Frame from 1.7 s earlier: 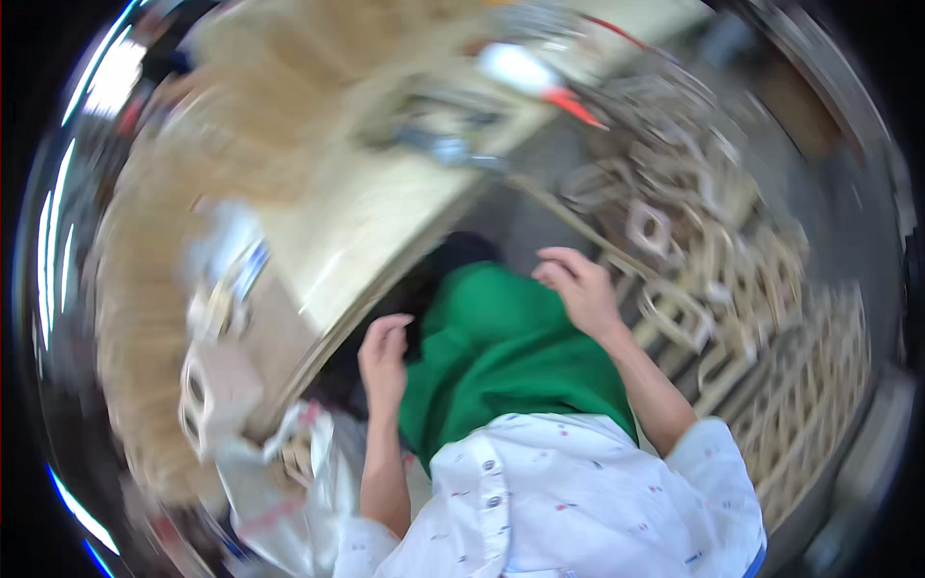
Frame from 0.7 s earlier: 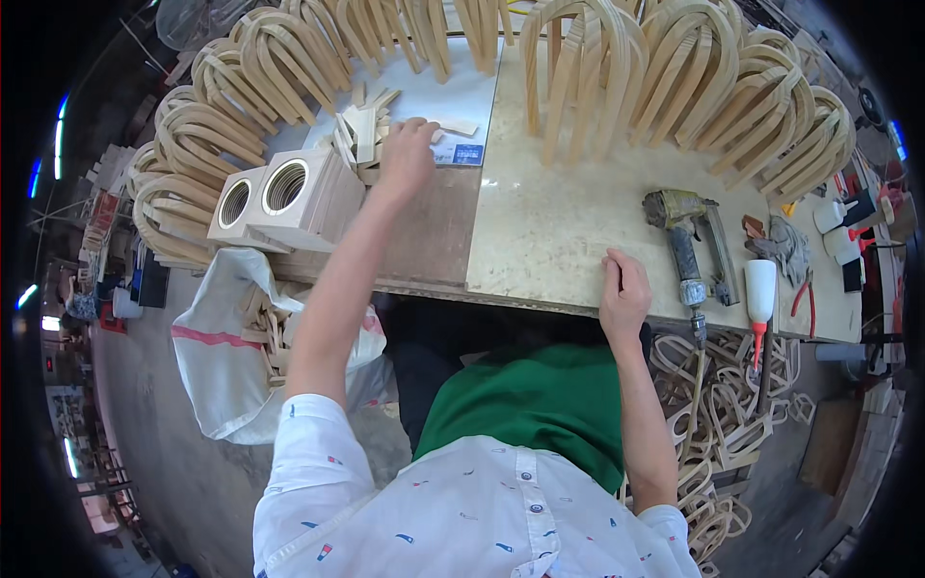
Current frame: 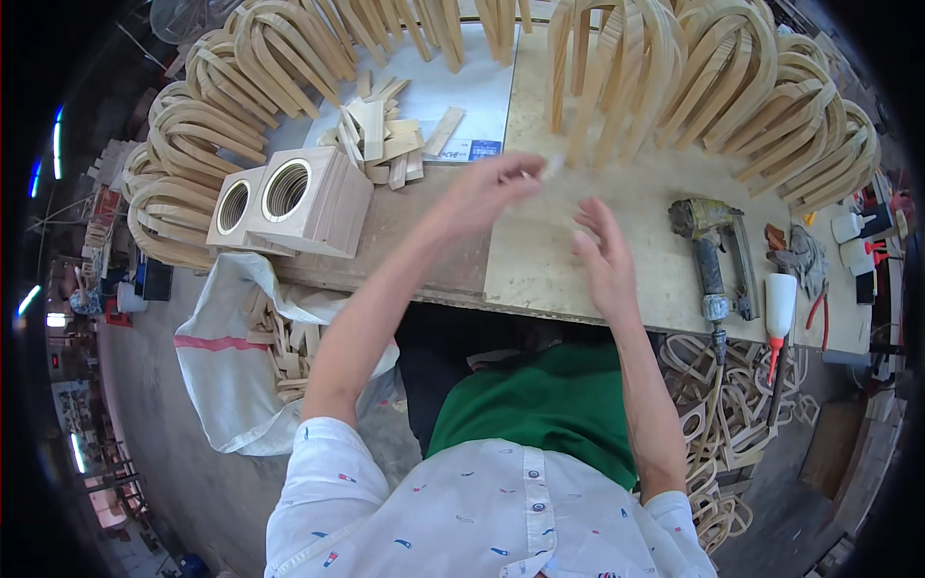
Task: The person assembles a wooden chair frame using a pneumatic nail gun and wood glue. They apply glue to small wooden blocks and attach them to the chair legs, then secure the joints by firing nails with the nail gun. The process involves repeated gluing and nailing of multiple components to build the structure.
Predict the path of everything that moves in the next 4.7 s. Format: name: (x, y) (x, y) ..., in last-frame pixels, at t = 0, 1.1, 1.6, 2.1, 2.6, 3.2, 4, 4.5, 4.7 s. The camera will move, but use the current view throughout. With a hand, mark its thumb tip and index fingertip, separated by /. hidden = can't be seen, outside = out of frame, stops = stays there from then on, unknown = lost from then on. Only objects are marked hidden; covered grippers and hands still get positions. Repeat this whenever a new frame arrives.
stack of small wooden blocks: (549, 169) (536, 229) (540, 240) (548, 232) (535, 241) (539, 242) (560, 269) (587, 260) (559, 213)
left hand: (533, 188)/(540, 170) (525, 216)/(536, 188) (512, 200)/(514, 182) (494, 163)/(496, 141) (520, 231)/(535, 208) (399, 151)/(400, 141) (550, 254)/(560, 224) (565, 274)/(569, 236) (529, 228)/(545, 192)
right hand: (583, 227)/(584, 206) (544, 244)/(543, 223) (545, 250)/(545, 230) (551, 244)/(550, 223) (541, 256)/(541, 232) (545, 256)/(542, 228) (564, 297)/(565, 262) (576, 289)/(575, 273) (568, 302)/(572, 291)

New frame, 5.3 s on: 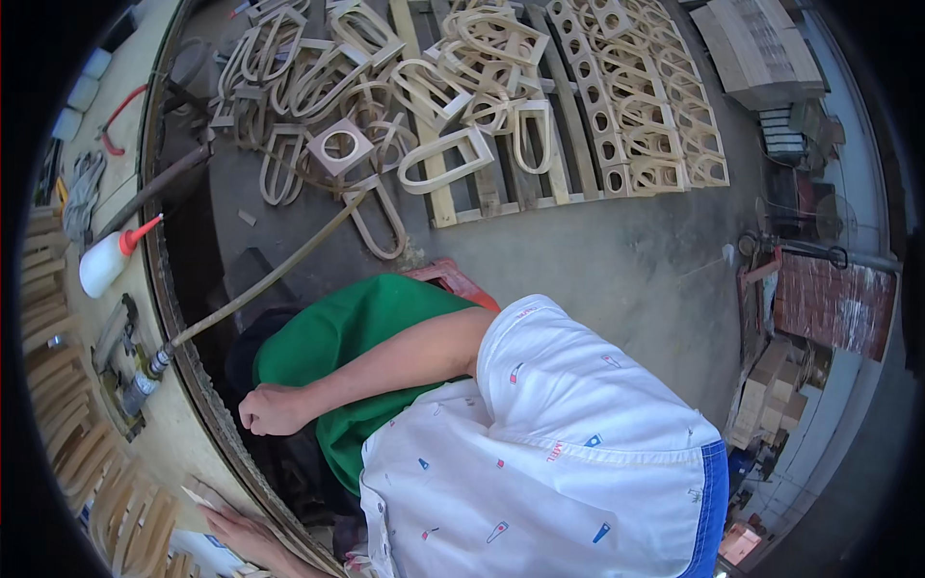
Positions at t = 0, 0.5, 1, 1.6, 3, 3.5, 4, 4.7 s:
white glue bottle with red nozzle: (106, 263) (106, 263) (106, 263) (99, 266) (118, 518) (124, 514) (126, 510) (121, 497)
stack of small wooden blocks: (207, 499) (237, 489) (265, 500) (291, 484) (246, 519) stops
left hand: (221, 508)/(198, 503) (242, 501)/(219, 493) (283, 505)/(255, 494) (301, 490)/(281, 482) (263, 523)/(241, 517) stops
right hand: (256, 427)/(253, 427) (245, 495)/(234, 474) (268, 513)/(250, 495) (120, 275)/(105, 237) (122, 536)/(98, 507) (129, 534)/(111, 506) (130, 529)/(112, 504) (128, 520)/(105, 492)

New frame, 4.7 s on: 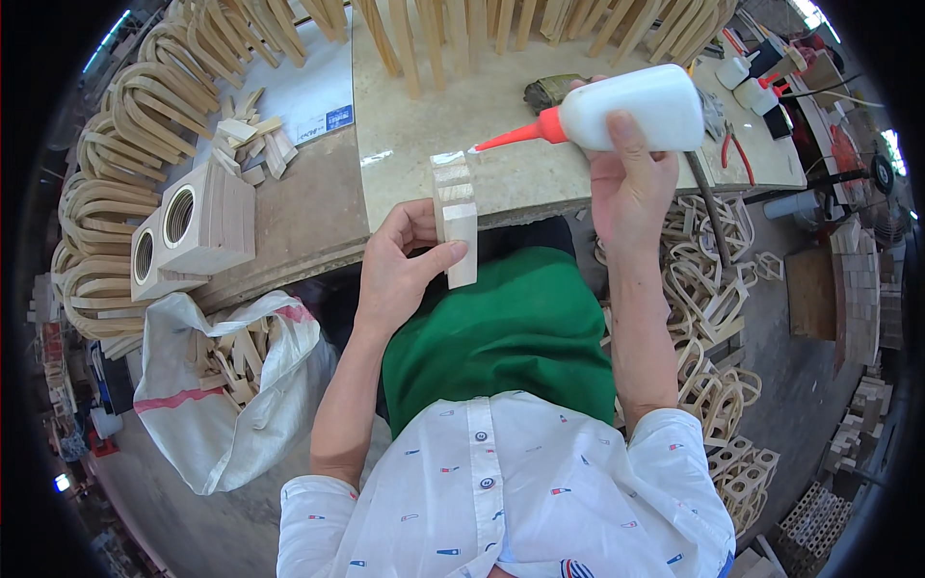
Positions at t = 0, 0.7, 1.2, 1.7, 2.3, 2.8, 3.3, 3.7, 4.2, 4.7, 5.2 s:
white glue bottle with red nozzle: (622, 113) (618, 132) (602, 140) (617, 155) (637, 155) (607, 132) (602, 143) (611, 153) (595, 155) (607, 153) (588, 152)
stack of small wooden blocks: (457, 220) (458, 219) (462, 216) (450, 204) (435, 189) (428, 158) (429, 164) (411, 165) (427, 168) (424, 167) (433, 164)
right hand: (621, 110)/(620, 82) (615, 133)/(617, 99) (598, 144)/(603, 107) (615, 157)/(618, 116) (640, 156)/(640, 121) (592, 146)/(608, 96) (564, 160)/(591, 105) (583, 156)/(595, 123) (548, 160)/(558, 124) (560, 157)/(578, 121) (535, 169)/(552, 136)

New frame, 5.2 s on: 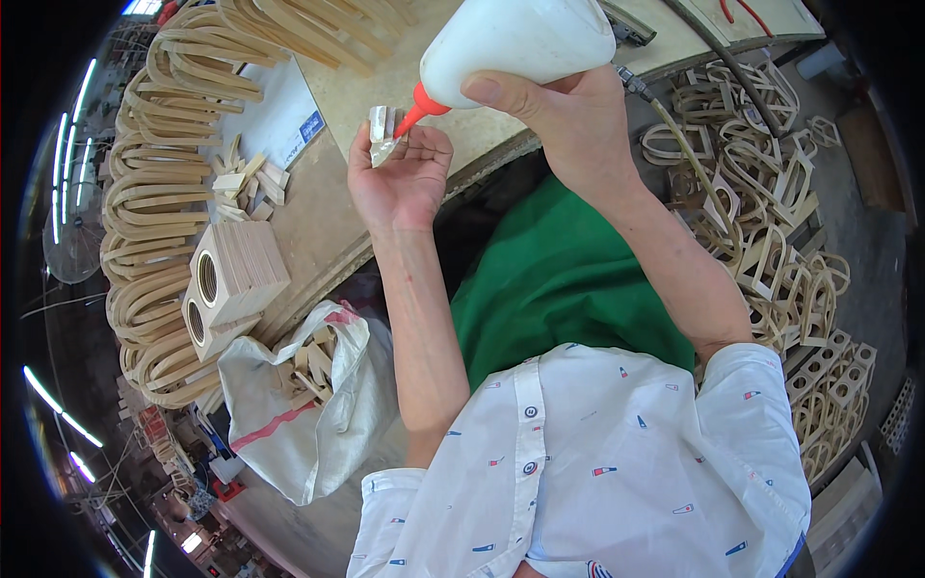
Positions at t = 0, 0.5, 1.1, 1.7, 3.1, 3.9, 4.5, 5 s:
white glue bottle with red nozzle: (509, 43) (504, 40) (517, 44) (513, 39) (656, 7) (645, 5) stops
stack of small wooden blocks: (386, 134) (386, 135) (386, 134) (392, 135) (328, 217) (321, 213) stops
U-shaped bent wooden frame: hidden hidden hidden hidden hidden (189, 57) (182, 37) (351, 39)
left hand: (361, 129)/(395, 122) (362, 132)/(396, 127) (361, 130)/(392, 120) (367, 129)/(396, 124) (322, 216)/(327, 210) (283, 54)/(260, 56) unknown
right hand: (471, 91)/(478, 47) (459, 76)/(476, 15) (479, 87)/(490, 48) (472, 77)/(491, 14) (655, 5)/outside (499, 100)/(491, 84) (497, 92)/(492, 82) (492, 114)/(493, 80)

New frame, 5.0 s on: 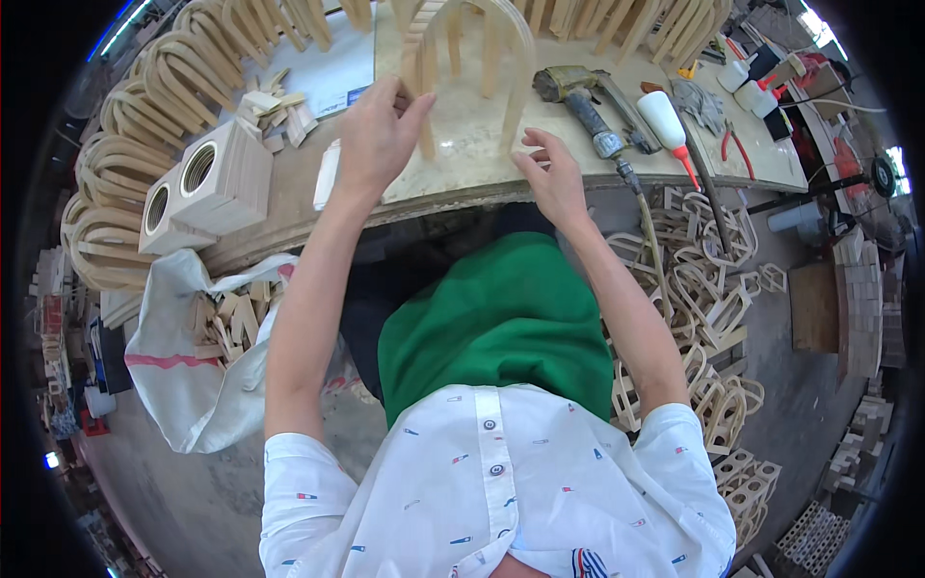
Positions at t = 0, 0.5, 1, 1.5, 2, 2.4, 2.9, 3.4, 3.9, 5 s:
small wooden block: hidden hidden (346, 162) (434, 209) (477, 189) (494, 171) (485, 162) (474, 157) stops
U-shaped bent wooden frame: (462, 43) (484, 41) (489, 46) (469, 45) (469, 45) (478, 41) (452, 95) (451, 93) (446, 92) (440, 83)
left hand: (432, 98)/(407, 99) (358, 173)/(338, 160) (349, 174)/(336, 167) (431, 210)/(424, 186) (418, 170)/(412, 144) (438, 156)/(442, 138) (453, 160)/(458, 145) (454, 162)/(460, 145) (456, 171)/(458, 150) (461, 171)/(466, 149)
right hand: (517, 159)/(529, 134) (526, 144)/(529, 135) (527, 142)/(533, 134) (475, 215)/(473, 189) (497, 186)/(490, 170) (506, 169)/(504, 156) (507, 164)/(501, 156) (496, 158)/(489, 150) (489, 155)/(481, 146) (494, 156)/(482, 144)

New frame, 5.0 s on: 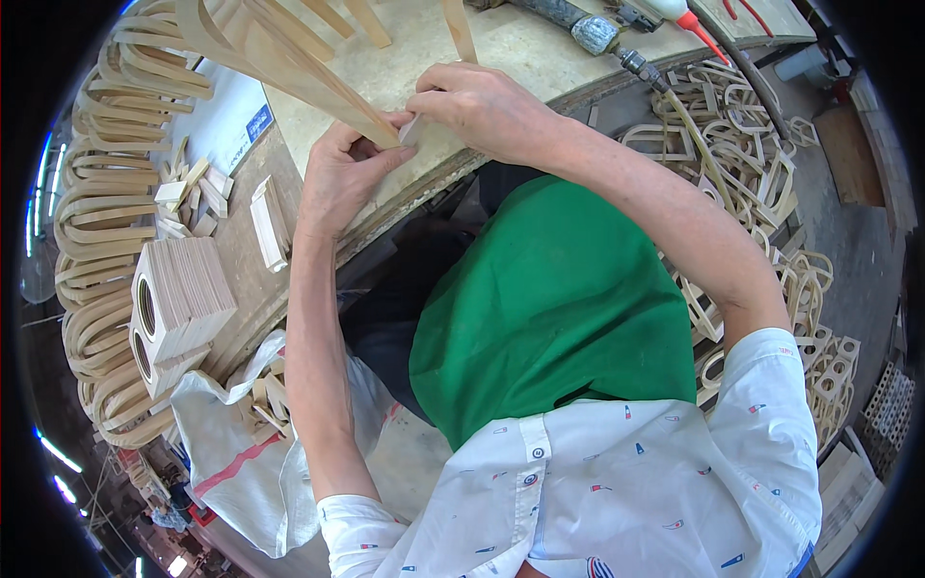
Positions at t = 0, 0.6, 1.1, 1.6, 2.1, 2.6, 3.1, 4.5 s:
yellow-green pneumatic nail gun: (578, 17) outside (597, 112) (506, 193) (507, 192) (511, 191) (508, 193) (558, 34)
small wooden block: (410, 127) (431, 99) (439, 98) (433, 96) (432, 99) (430, 98) (431, 98) (423, 108)
U-shaped bent wooden frame: (306, 69) (303, 51) (328, 60) (315, 71) (313, 73) (302, 72) (305, 72) (266, 43)
left hand: (410, 151)/(402, 121) (405, 151)/(401, 123) (414, 144)/(411, 113) (406, 149)/(402, 120) (404, 149)/(401, 123) (402, 154)/(401, 121) (399, 155)/(398, 122) (429, 101)/(422, 49)
right hand: (441, 112)/(417, 105) outside (615, 73)/(596, 87) (525, 175)/(500, 176) (526, 173)/(499, 180) (528, 171)/(501, 179) (520, 178)/(495, 191) (567, 5)/(593, 10)

